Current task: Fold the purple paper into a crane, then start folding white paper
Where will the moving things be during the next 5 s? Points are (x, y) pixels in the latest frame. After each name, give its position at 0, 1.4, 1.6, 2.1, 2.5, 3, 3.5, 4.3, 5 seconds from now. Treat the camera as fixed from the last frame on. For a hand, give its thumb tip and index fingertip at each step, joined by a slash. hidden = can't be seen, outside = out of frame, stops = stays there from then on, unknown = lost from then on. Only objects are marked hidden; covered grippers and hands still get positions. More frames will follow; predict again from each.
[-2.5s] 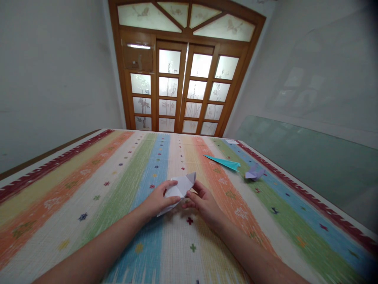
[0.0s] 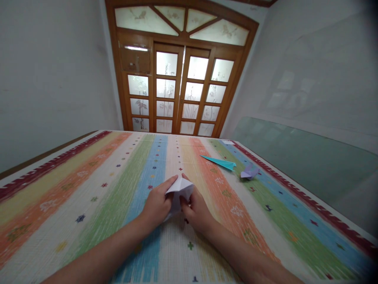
folded white origami paper: (179, 192) (168, 199) (172, 212) (178, 191) (178, 189) (175, 203) (178, 207) (176, 196) (178, 194)
left hand: (171, 193)/(179, 177) (167, 189)/(170, 183) (173, 198)/(178, 196) (164, 186)/(163, 186) (168, 182)/(177, 189) (175, 211)/(184, 205) unknown
right hand: (182, 200)/(181, 177) (199, 185)/(188, 173) (184, 191)/(175, 190) (188, 186)/(184, 185) (189, 189)/(188, 180) (182, 203)/(181, 186) (185, 194)/(181, 190) (187, 190)/(185, 182) (193, 191)/(187, 182)

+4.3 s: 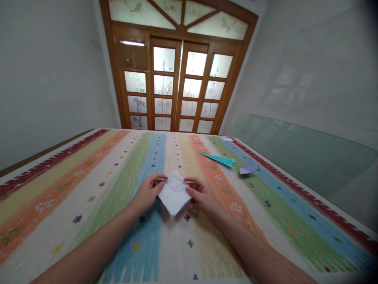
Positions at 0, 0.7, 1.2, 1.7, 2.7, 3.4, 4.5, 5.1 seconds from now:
left hand: (167, 183)/(168, 179) (165, 181)/(169, 179) (170, 192)/(173, 182) (167, 184)/(169, 185) (171, 187)/(171, 174) (176, 187)/(180, 181) (168, 195)/(171, 187) (177, 191)/(176, 186)
right hand: (186, 187)/(184, 179) (193, 188)/(186, 180) (188, 185)/(184, 185) (183, 204)/(181, 183) (187, 184)/(187, 182) (184, 208)/(180, 191) (184, 190)/(187, 192) (183, 188)/(185, 180)

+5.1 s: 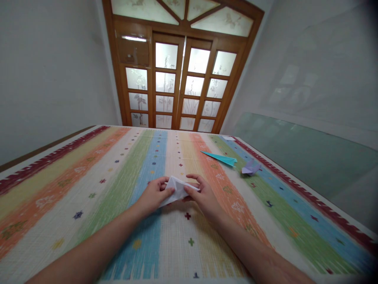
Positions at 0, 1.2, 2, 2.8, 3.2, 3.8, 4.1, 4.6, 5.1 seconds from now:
folded white origami paper: (177, 190) (179, 193) (184, 193) (184, 197) (181, 199) (178, 193) (178, 193) (178, 191) (180, 187)
left hand: (178, 189)/(177, 185) (179, 192)/(183, 184) (184, 203)/(187, 191) (186, 202)/(188, 192) (184, 197)/(186, 191) (178, 189)/(184, 188) (179, 189)/(184, 189) (179, 192)/(183, 186) (176, 188)/(179, 188)
right hand: (185, 187)/(186, 179) (183, 191)/(188, 187) (183, 192)/(192, 189) (186, 189)/(193, 189) (186, 190)/(188, 192) (183, 197)/(187, 190) (183, 195)/(186, 189) (182, 194)/(185, 181) (182, 190)/(181, 187)

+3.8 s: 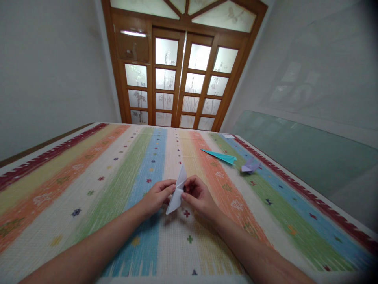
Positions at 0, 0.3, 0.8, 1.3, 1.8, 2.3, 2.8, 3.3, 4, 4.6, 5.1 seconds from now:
folded white origami paper: (177, 191) (177, 191) (178, 188) (179, 184) (178, 184) (178, 184) (180, 188) (183, 186) (183, 181) (180, 184) (181, 195)
left hand: (178, 187)/(183, 186) (178, 186)/(183, 187) (178, 190)/(183, 184) (175, 185)/(178, 185) (171, 185)/(174, 183) (169, 186)/(175, 185) (177, 190)/(179, 184) (176, 190)/(183, 186) (178, 189)/(178, 179) (170, 183)/(178, 180) (178, 193)/(181, 194)
right hand: (182, 194)/(186, 188) (182, 192)/(186, 187) (181, 192)/(184, 179) (181, 188)/(180, 185) (182, 186)/(179, 185) (182, 188)/(179, 186) (182, 189)/(179, 181) (181, 195)/(178, 182) (186, 192)/(182, 174) (181, 188)/(182, 194) (180, 192)/(178, 197)

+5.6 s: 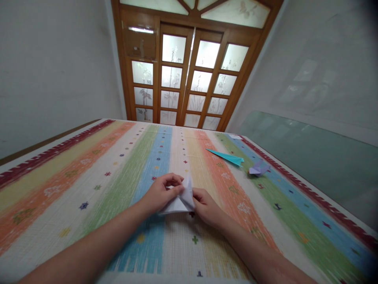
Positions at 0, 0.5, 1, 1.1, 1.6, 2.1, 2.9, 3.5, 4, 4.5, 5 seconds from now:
folded white origami paper: (183, 199) (182, 197) (187, 186) (186, 185) (188, 183) (192, 184) (184, 190) (181, 187) (183, 190) (184, 194) (189, 191)
left hand: (184, 187)/(181, 188) (181, 184)/(185, 183) (175, 182)/(180, 182) (173, 175)/(177, 177) (176, 190)/(187, 186) (183, 193)/(194, 185) (185, 187)/(192, 182) (178, 185)/(187, 182) (175, 189)/(189, 185) (182, 186)/(182, 177) (182, 196)/(188, 188)
right hand: (184, 195)/(187, 207) (185, 191)/(182, 196) (191, 188)/(186, 187) (190, 189)/(186, 187) (189, 188)/(188, 189) (191, 186)/(189, 182) (190, 185)/(186, 175) (186, 186)/(182, 177) (187, 188)/(186, 177) (189, 184)/(183, 186) (194, 185)/(195, 186)

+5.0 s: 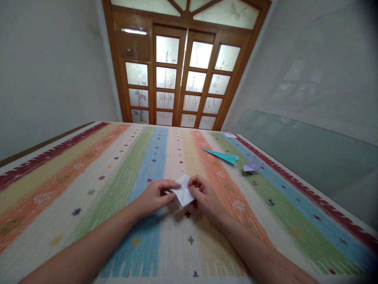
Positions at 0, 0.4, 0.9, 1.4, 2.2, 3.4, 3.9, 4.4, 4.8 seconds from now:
folded white origami paper: (183, 191) (178, 192) (178, 194) (180, 193) (177, 181) (179, 185) stops
left hand: (176, 196)/(182, 189) (174, 182)/(176, 180) (175, 182)/(179, 178) (175, 186)/(177, 188) (169, 176)/(170, 176) (171, 192)/(175, 177) (173, 190)/(175, 179) (175, 184)/(176, 180) (174, 185)/(176, 181)
right hand: (188, 185)/(189, 186) (183, 192)/(185, 188) (184, 186)/(179, 177) (184, 187)/(185, 185) (193, 197)/(185, 195) (189, 194)/(185, 183) (187, 192)/(186, 185) (186, 183)/(187, 185) (190, 184)/(187, 186)

